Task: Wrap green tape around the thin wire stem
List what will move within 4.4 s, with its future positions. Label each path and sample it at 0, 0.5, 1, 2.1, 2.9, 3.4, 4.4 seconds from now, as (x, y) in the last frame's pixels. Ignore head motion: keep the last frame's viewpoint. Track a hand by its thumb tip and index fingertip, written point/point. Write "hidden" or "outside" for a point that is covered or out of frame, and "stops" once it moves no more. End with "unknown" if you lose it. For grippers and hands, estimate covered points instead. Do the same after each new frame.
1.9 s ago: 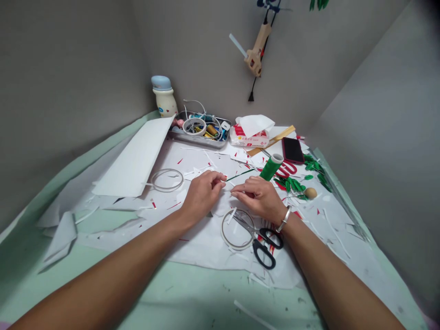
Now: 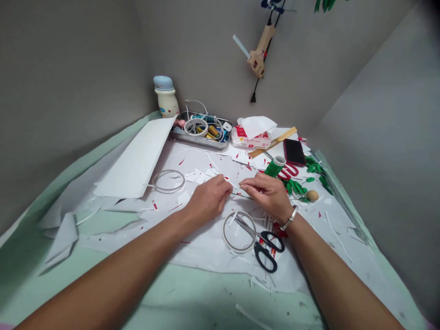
thin green-wrapped wire stem: (239, 194) (242, 175) (256, 204) (236, 180) (239, 179) (254, 199) (238, 192)
left hand: (227, 194)/(232, 195) (226, 182)/(227, 183) (238, 200)/(241, 203) (221, 186)/(224, 187) (224, 185)/(225, 185) (237, 196)/(238, 198) (238, 196)/(235, 196)
right hand: (243, 187)/(239, 187) (232, 204)/(228, 206) (249, 182)/(245, 183) (240, 193)/(236, 193) (234, 202)/(230, 202) (245, 187)/(242, 190) (239, 197)/(236, 196)

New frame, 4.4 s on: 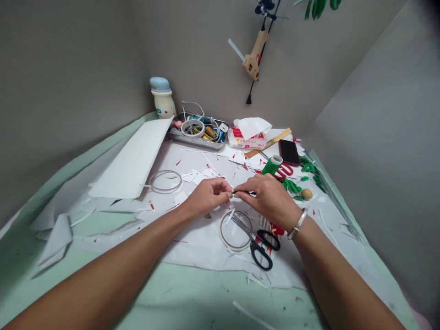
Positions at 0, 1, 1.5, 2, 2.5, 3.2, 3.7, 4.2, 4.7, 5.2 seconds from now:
left hand: (234, 195)/(232, 196) (230, 181)/(232, 192) (230, 184)/(229, 184) (229, 182)/(227, 180) (222, 181)/(225, 177) (226, 186)/(225, 184) (228, 181)/(230, 188) (228, 185)/(229, 178) (223, 179)/(222, 175) (222, 180)/(224, 176)
right hand: (235, 196)/(232, 195) (239, 185)/(233, 185) (234, 192)/(227, 189) (238, 187)/(234, 186) (236, 189)/(231, 189) (244, 183)/(240, 183) (235, 192)/(229, 191) (235, 191)/(228, 189) (238, 188)/(232, 187) (236, 190)/(230, 190)

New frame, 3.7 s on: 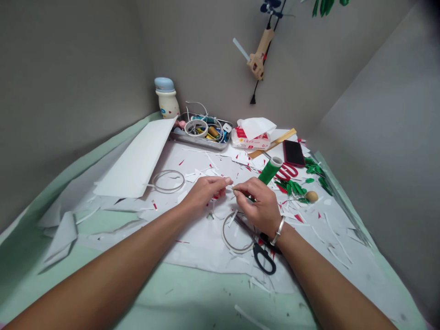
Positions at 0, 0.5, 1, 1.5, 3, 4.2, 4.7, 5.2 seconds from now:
thin green-wrapped wire stem: (232, 189) (232, 188) (234, 185) (232, 187) (236, 187) (233, 185) (233, 184) (242, 185)
left hand: (232, 181)/(233, 188) (232, 185)/(232, 179) (226, 179)/(226, 175) (226, 180)/(227, 176) (237, 191)/(236, 193) (227, 181)/(230, 183) (226, 186)/(235, 167) (226, 185)/(230, 185)
right hand: (239, 193)/(232, 192) (238, 191)/(231, 190) (241, 188)/(236, 188) (239, 191)/(233, 190) (240, 186)/(236, 186) (261, 173)/(257, 172) (241, 187)/(235, 184) (260, 170)/(252, 171)

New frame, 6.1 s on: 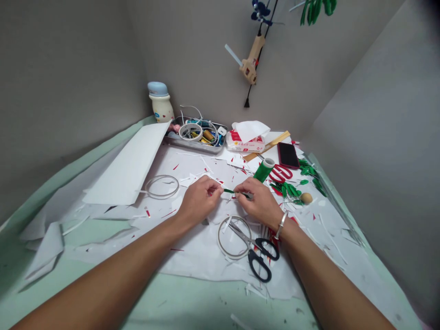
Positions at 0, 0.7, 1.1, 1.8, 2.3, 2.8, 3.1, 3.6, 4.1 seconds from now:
right hand: (240, 195)/(235, 195) (240, 196)/(235, 198) (239, 193)/(236, 195) (240, 191)/(237, 194) (239, 189)/(237, 193) (241, 184)/(238, 188) stops

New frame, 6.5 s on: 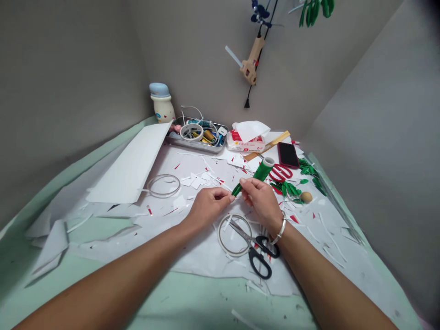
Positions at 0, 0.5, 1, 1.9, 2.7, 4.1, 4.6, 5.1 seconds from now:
thin green-wrapped wire stem: (236, 190) (236, 187) (237, 188) (237, 184) (219, 169) (223, 172) (241, 201) (231, 176)
left hand: (236, 198)/(234, 203) (234, 197)/(233, 201) (235, 194)/(236, 200) (232, 195)/(231, 197) (218, 180)/(217, 182) (219, 181)/(219, 185) (230, 204)/(234, 207) (223, 184)/(223, 187)
right hand: (242, 179)/(244, 193) (246, 176)/(241, 187) (240, 182)/(242, 192) (245, 179)/(238, 182) (236, 199)/(236, 206) (233, 205)/(230, 208) (245, 186)/(241, 188) (233, 204)/(228, 207)

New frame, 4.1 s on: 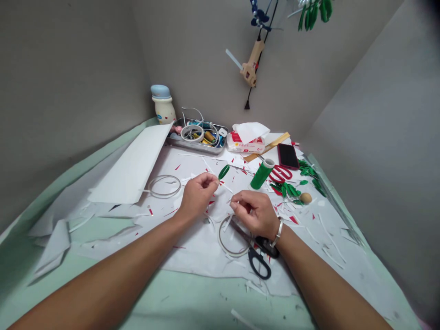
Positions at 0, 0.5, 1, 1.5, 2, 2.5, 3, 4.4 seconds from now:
thin green-wrapped wire stem: (223, 172) (241, 201) (231, 177) (246, 205) (232, 187) (236, 182) (244, 201) (225, 175)
left hand: (219, 182)/(219, 185) (230, 204)/(234, 207) (223, 185)/(223, 187) (233, 206)/(239, 210) (222, 194)/(225, 195) (226, 189)/(228, 190) (232, 203)/(236, 206) (223, 187)/(221, 186)
right hand: (233, 205)/(230, 208) (245, 186)/(241, 188) (233, 204)/(228, 208) (245, 185)/(241, 186) (234, 202)/(228, 205) (235, 199)/(230, 202) (242, 188)/(240, 193) (234, 203)/(227, 207)

